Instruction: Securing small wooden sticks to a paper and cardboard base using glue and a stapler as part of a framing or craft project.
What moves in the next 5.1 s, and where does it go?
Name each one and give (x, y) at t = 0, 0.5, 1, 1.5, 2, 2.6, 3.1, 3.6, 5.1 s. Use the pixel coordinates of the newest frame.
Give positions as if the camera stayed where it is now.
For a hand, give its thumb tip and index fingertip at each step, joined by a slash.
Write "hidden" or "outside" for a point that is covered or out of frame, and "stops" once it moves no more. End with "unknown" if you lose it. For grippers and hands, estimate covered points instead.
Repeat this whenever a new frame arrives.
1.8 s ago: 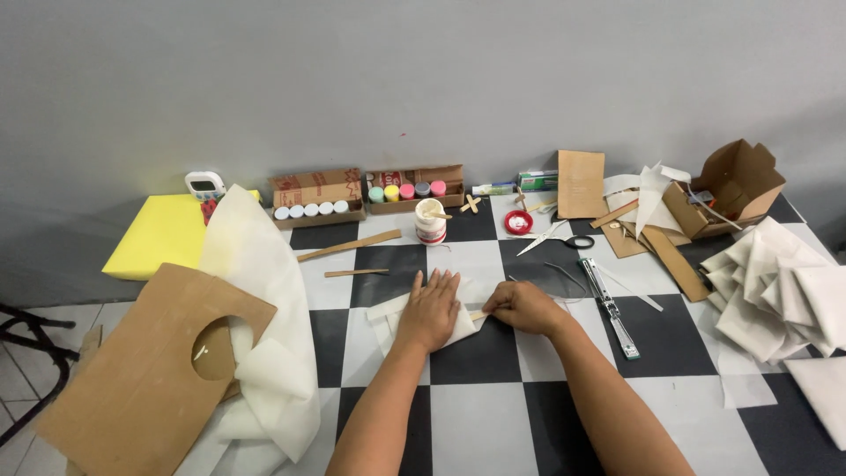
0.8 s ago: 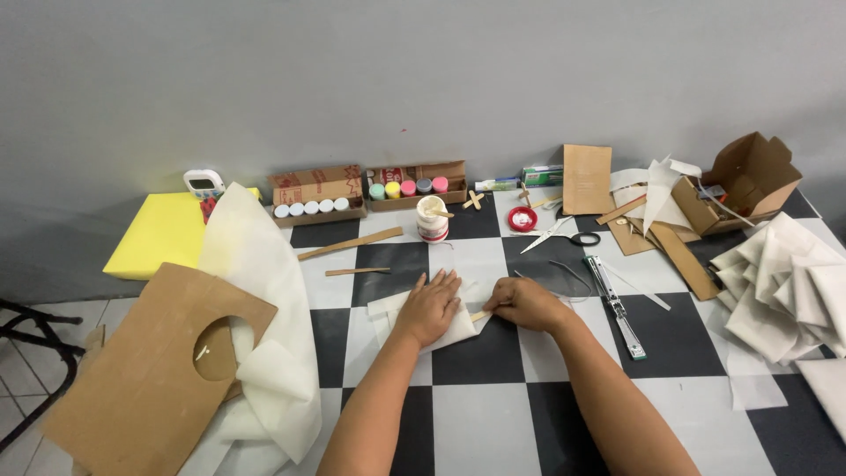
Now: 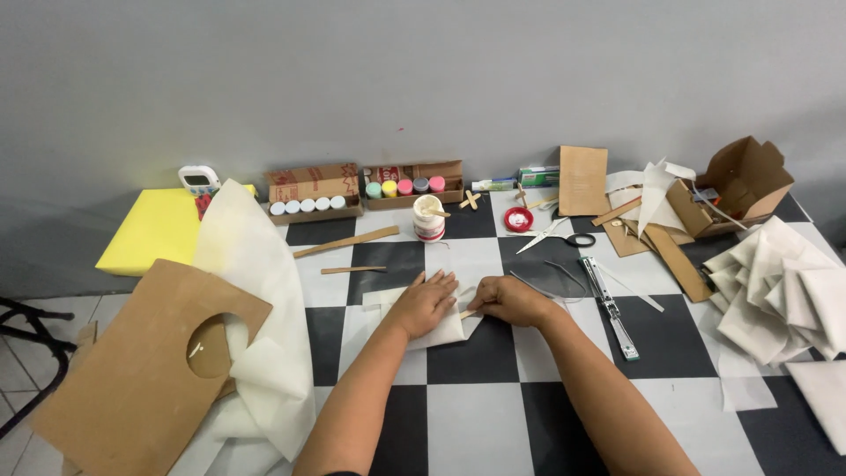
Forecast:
wooden popsicle stick: (476, 311) (470, 310) (496, 282) (483, 315) (493, 306) (486, 288) (491, 277) (495, 267) (510, 275)
left hand: (455, 297)/(460, 282) (466, 311)/(461, 285) (467, 310)/(460, 282) (465, 299)/(445, 278) (471, 309)/(445, 278) (470, 308)/(445, 279) (458, 306)/(445, 279) (457, 307)/(444, 278) (455, 307)/(446, 271)
right hand: (477, 312)/(469, 310) (471, 313)/(464, 310) (513, 285)/(506, 280) (500, 326)/(493, 322) (507, 313)/(500, 311) (497, 299)/(490, 291) (467, 298)/(462, 296) (506, 276)/(500, 272) (478, 301)/(468, 302)

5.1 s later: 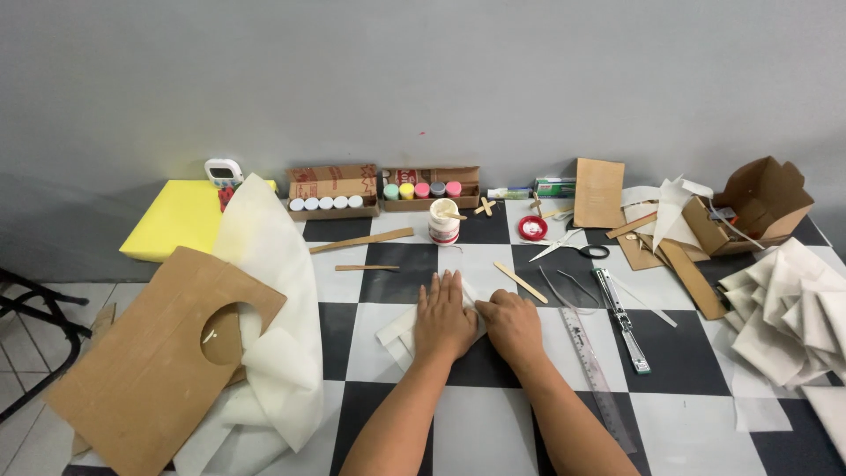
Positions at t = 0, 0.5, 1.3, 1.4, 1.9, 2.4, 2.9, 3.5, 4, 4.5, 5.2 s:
left hand: (465, 311)/(457, 276) (467, 310)/(464, 284) (468, 306)/(463, 283) (468, 306)/(463, 283) (467, 307)/(462, 283) (464, 305)/(456, 287) (457, 304)/(461, 291) (467, 306)/(457, 293) (462, 309)/(457, 297) stops
right hand: (488, 308)/(477, 308) (492, 318)/(481, 313) (494, 311)/(490, 306) (490, 313)/(489, 308) (486, 310)/(489, 312) (482, 312)/(479, 313) (479, 315)/(477, 316) (481, 332)/(483, 335) (474, 307)/(461, 300) (466, 311)/(463, 303) (479, 341)/(472, 330)

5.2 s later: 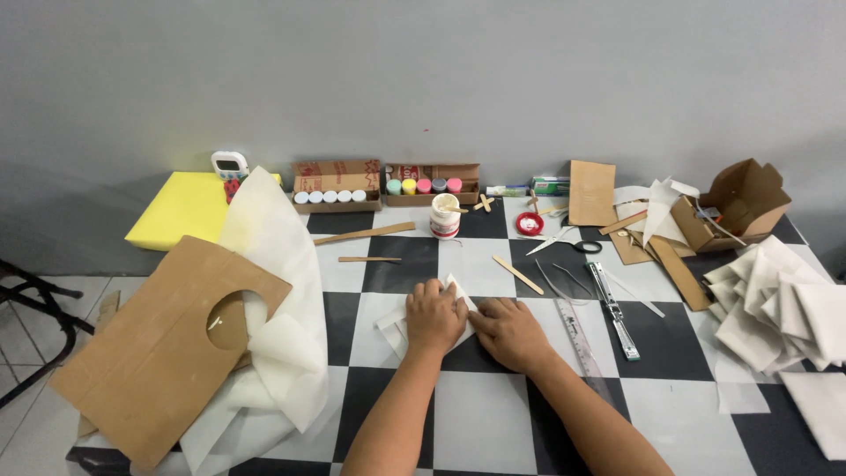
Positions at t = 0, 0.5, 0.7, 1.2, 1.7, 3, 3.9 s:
metal stapler with green tips: (613, 309) (615, 311) (609, 303) (483, 310) (506, 298) (521, 301) (509, 344)
left hand: (461, 301)/(452, 289) (472, 317)/(454, 291) (470, 321)/(455, 292) (470, 323)/(456, 291) (469, 323)/(456, 292) (474, 322)/(454, 294) (454, 306)/(447, 316)
right hand: (477, 329)/(471, 320) (574, 289)/(582, 273) (585, 289)/(593, 282) (468, 318)/(469, 296) (474, 303)/(467, 292) (511, 265)/(495, 254) (485, 323)/(474, 297)

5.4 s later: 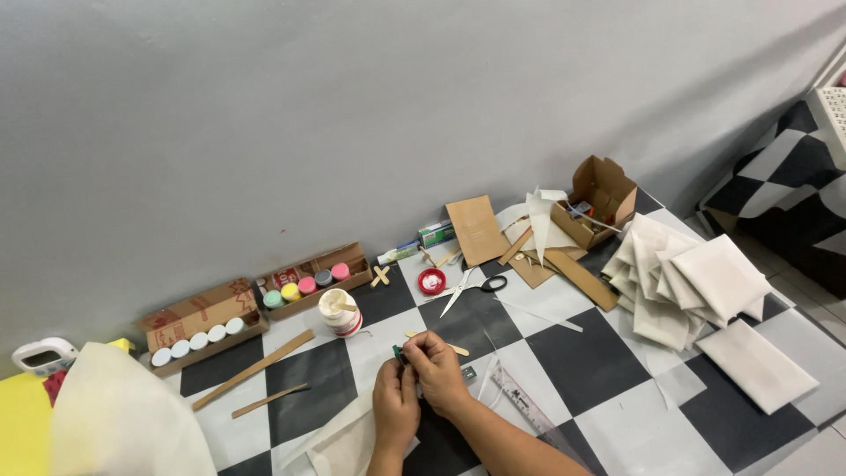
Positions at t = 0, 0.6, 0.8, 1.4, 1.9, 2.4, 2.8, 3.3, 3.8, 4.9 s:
metal stapler with green tips: (434, 365) (421, 348) (422, 378) (421, 381) (422, 376) (420, 376) (420, 373) (420, 375) (419, 373) (422, 386)
small white and blue staple box: (400, 250) (400, 250) (400, 250) (400, 250) (396, 251) (391, 252) hidden hidden hidden (422, 250)
left hand: (408, 367)/(412, 366) (387, 380)/(399, 362) (409, 369)/(407, 346) (428, 374)/(397, 336) (430, 372)/(402, 334) stops
right hand: (406, 345)/(407, 351) (450, 310)/(450, 302) (438, 316)/(438, 310) (423, 246)/(421, 241) (389, 260)/(380, 259) (407, 244)/(396, 253) (398, 252)/(396, 261) (395, 254)/(398, 260) (397, 253)/(398, 262) (438, 254)/(442, 255)

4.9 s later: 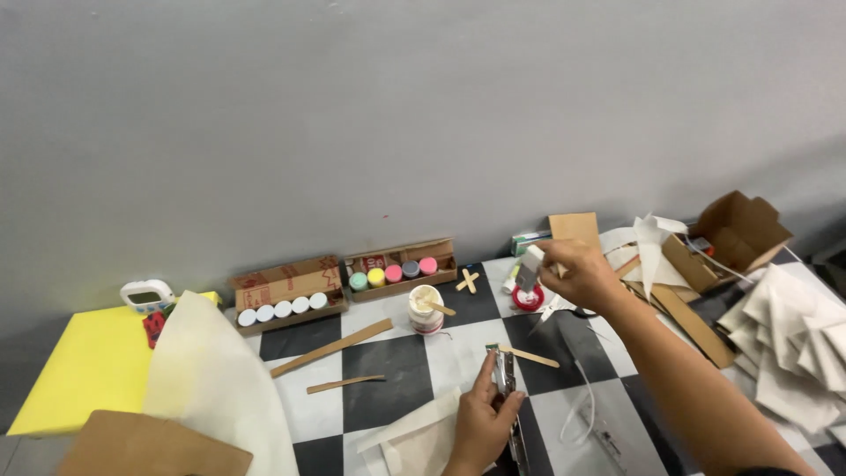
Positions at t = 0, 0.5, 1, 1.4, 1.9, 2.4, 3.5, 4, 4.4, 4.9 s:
small white and blue staple box: (531, 263) (620, 325) (643, 325) (655, 326) stops
strip of staples: hidden hidden hidden hidden (618, 326) hidden (559, 361) (594, 349) (565, 366) (527, 358)
left hand: (518, 393)/(493, 351) (520, 397)/(492, 352) (518, 395)/(489, 350) (520, 395)/(488, 349) (520, 394)/(490, 353) (522, 395)/(491, 355) (527, 396)/(525, 373) (531, 400)/(528, 383) stops
right hand: (543, 269)/(549, 271) (600, 324)/(623, 316) (649, 334)/(640, 318) (592, 333)/(588, 334) (617, 328)/(615, 318) (608, 340)/(604, 326) (559, 355)/(554, 356) (593, 340)/(596, 325) (566, 354)/(563, 349) (541, 370)/(532, 359)

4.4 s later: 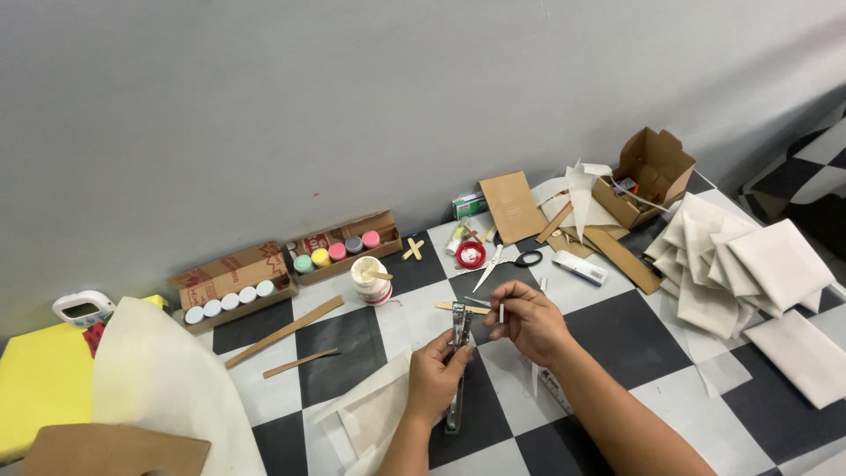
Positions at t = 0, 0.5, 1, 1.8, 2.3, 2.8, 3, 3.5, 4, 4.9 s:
metal stapler with green tips: (457, 365) (458, 368) (457, 365) (448, 369) (435, 360) (435, 360) (431, 357) (429, 362) (425, 362) (433, 352)
strip of staples: (501, 313) (464, 311) (466, 315) hidden hidden (470, 311) (475, 313) hidden hidden hidden
left hand: (470, 346)/(472, 335) (468, 343)/(470, 333) (467, 345)/(470, 328) (451, 338)/(460, 330) (421, 327)/(435, 327) (426, 326)/(435, 330) (422, 324)/(431, 332) (416, 321)/(429, 344) (422, 323)/(431, 336) (419, 324)/(432, 315)
right hand: (502, 303)/(497, 298) (477, 320)/(468, 311) (473, 321)/(469, 317) (454, 345)/(456, 342) (437, 375)/(437, 370) (490, 334)/(478, 338) (467, 330)/(463, 311) (429, 330)/(401, 330) (424, 338)/(419, 348) (435, 342)/(437, 318)

